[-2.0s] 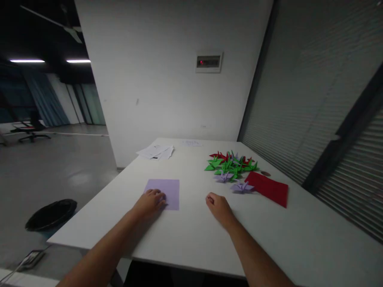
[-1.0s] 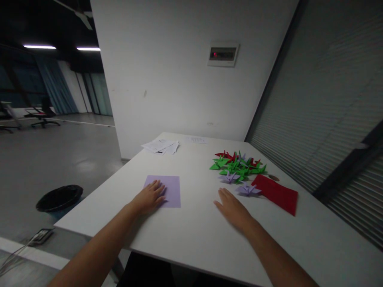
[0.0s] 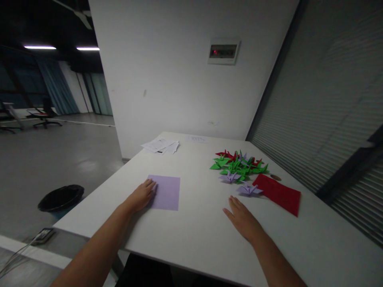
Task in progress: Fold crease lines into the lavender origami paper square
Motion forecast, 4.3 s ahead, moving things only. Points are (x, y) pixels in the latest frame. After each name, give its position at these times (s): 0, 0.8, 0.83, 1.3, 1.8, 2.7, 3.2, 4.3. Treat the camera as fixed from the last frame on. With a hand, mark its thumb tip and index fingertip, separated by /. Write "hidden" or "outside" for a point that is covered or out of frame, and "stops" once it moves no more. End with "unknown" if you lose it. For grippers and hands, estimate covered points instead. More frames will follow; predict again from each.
lavender origami paper square: (163, 192) (164, 192) (165, 192) (165, 192) (180, 199) (186, 199) (192, 199) (193, 199)
left hand: (153, 190)/(157, 184) (151, 191)/(156, 185) (151, 191)/(156, 185) (152, 191)/(156, 186) (176, 198)/(175, 194) (177, 201)/(182, 190) (182, 194)/(183, 187) (180, 197)/(181, 185)
right hand: (224, 210)/(225, 200) (225, 210)/(226, 199) (225, 209)/(227, 199) (226, 210)/(227, 199) (207, 206)/(208, 195) (205, 195)/(202, 188) (206, 197)/(205, 190) (206, 198)/(207, 186)

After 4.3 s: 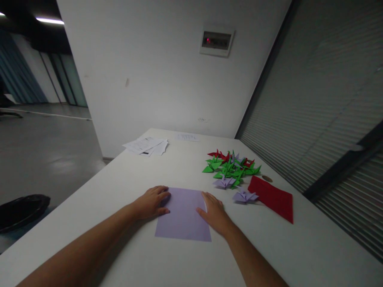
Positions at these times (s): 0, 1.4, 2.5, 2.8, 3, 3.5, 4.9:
right hand: (199, 209)/(200, 193) (200, 209)/(200, 193) (202, 207)/(201, 191) (202, 202)/(205, 192) (202, 201)/(205, 193) (202, 199)/(204, 196) (202, 198)/(201, 194)

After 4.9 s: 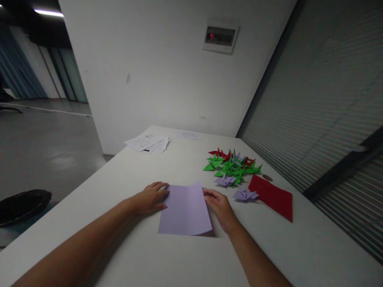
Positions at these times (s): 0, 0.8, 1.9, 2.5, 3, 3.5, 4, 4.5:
left hand: (165, 207)/(170, 193) (169, 208)/(172, 193) (168, 208)/(174, 198) (167, 207)/(177, 204) (166, 207)/(177, 204) (166, 207)/(177, 204) (166, 211)/(175, 208) (165, 217)/(172, 212)
right hand: (204, 196)/(202, 192) (203, 202)/(192, 192) unknown

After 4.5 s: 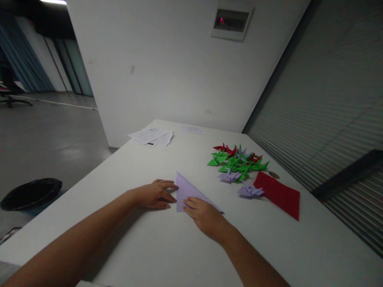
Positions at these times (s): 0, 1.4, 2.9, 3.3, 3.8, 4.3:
left hand: (168, 209)/(176, 204) (169, 204)/(176, 204) (168, 209)/(176, 204) (168, 210)/(176, 204) (173, 211)/(181, 206) (178, 206)/(185, 194)

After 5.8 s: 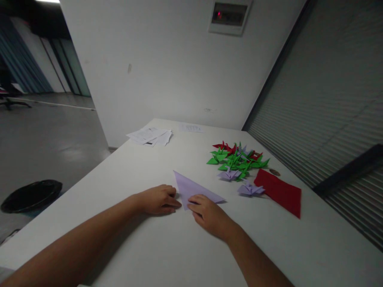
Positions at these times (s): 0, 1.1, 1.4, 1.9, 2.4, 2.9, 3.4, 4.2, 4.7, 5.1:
lavender origami paper square: (193, 191) (193, 192) (192, 192) (193, 192) (193, 192) (194, 193) (194, 192) (195, 193) (194, 200) (193, 201)
left hand: (175, 213)/(182, 208) (175, 213)/(181, 206) (175, 213)/(182, 205) (176, 215)/(186, 203) (181, 204)/(186, 191) (178, 201)/(181, 188) (175, 199)/(180, 188) (171, 197)/(172, 196) (176, 212)/(183, 218) (174, 205)/(181, 210)
right hand: (194, 213)/(185, 208) (194, 214)/(184, 208) (194, 213)/(184, 208) (193, 213)/(185, 208) (192, 212)/(184, 208) (197, 214)/(189, 212) (198, 213)/(190, 212) (201, 207)/(195, 203) (202, 208)/(198, 211) (202, 209)/(198, 209)

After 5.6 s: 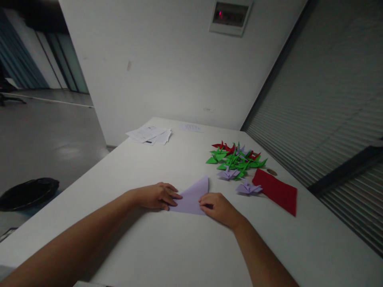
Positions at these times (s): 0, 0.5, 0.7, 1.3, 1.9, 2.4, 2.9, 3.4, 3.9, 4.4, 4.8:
lavender origami paper square: (193, 199) (193, 200) (192, 199) (192, 199) (192, 206) stops
left hand: (170, 211)/(177, 210) (168, 212)/(177, 210) (168, 212)/(177, 210) (168, 213)/(177, 211) (166, 215)/(175, 214) (161, 217)/(171, 219) (154, 218)/(164, 220) (174, 199)/(181, 198) (179, 220)/(190, 202) (172, 219)/(186, 201) (165, 214)/(181, 207)

